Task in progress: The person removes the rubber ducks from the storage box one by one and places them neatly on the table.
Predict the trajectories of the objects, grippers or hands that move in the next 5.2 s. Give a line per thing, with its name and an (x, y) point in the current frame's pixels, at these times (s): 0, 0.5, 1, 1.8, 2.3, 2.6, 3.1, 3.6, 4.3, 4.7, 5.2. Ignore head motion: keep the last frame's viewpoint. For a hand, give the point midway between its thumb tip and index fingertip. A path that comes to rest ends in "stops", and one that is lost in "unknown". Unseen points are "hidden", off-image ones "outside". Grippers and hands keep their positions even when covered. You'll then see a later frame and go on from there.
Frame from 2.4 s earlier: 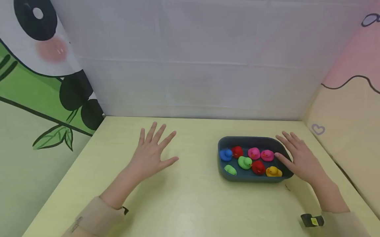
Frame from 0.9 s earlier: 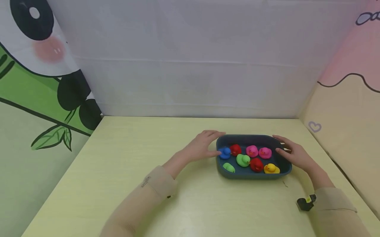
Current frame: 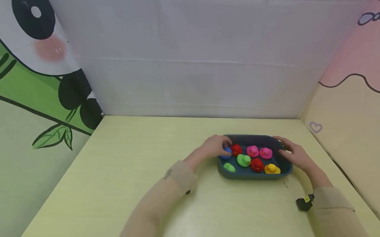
blue rubber duck: (227, 153) (228, 153) (227, 151) (223, 141) (208, 135) (200, 133) (194, 133) stops
left hand: (225, 149) (226, 152) (226, 149) (220, 138) (204, 133) (195, 132) (189, 132) (189, 132) (189, 131) stops

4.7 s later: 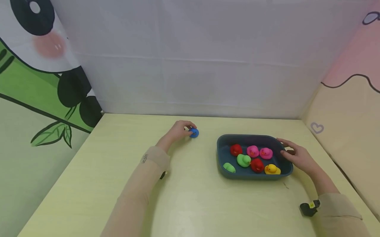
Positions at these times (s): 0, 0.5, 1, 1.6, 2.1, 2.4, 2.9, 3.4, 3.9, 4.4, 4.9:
green rubber duck: (229, 168) (229, 168) (229, 168) (229, 168) (229, 168) (229, 168) (229, 168) (231, 169) (232, 168) (233, 166) (234, 159)
left hand: (189, 130) (190, 128) (195, 128) (210, 141) (220, 151) (223, 156) (227, 163) (227, 167) (227, 168) (228, 163) (229, 157)

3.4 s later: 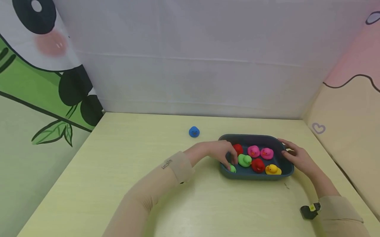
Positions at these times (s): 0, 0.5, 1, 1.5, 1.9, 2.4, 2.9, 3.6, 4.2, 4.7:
green rubber duck: (232, 169) (232, 168) (233, 166) (234, 159) (228, 151) (215, 147) (198, 139) (183, 134) (181, 133) (180, 135)
left hand: (227, 167) (227, 168) (228, 163) (229, 157) (223, 150) (209, 146) (191, 138) (177, 131) stops

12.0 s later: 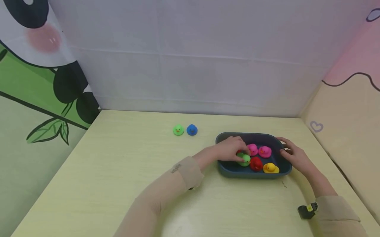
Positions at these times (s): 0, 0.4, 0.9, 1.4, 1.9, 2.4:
green rubber duck: (244, 159) (242, 157) (238, 152) (229, 147) (217, 142) (201, 132)
left hand: (241, 159) (239, 156) (235, 151) (225, 145) (212, 140) (194, 131)

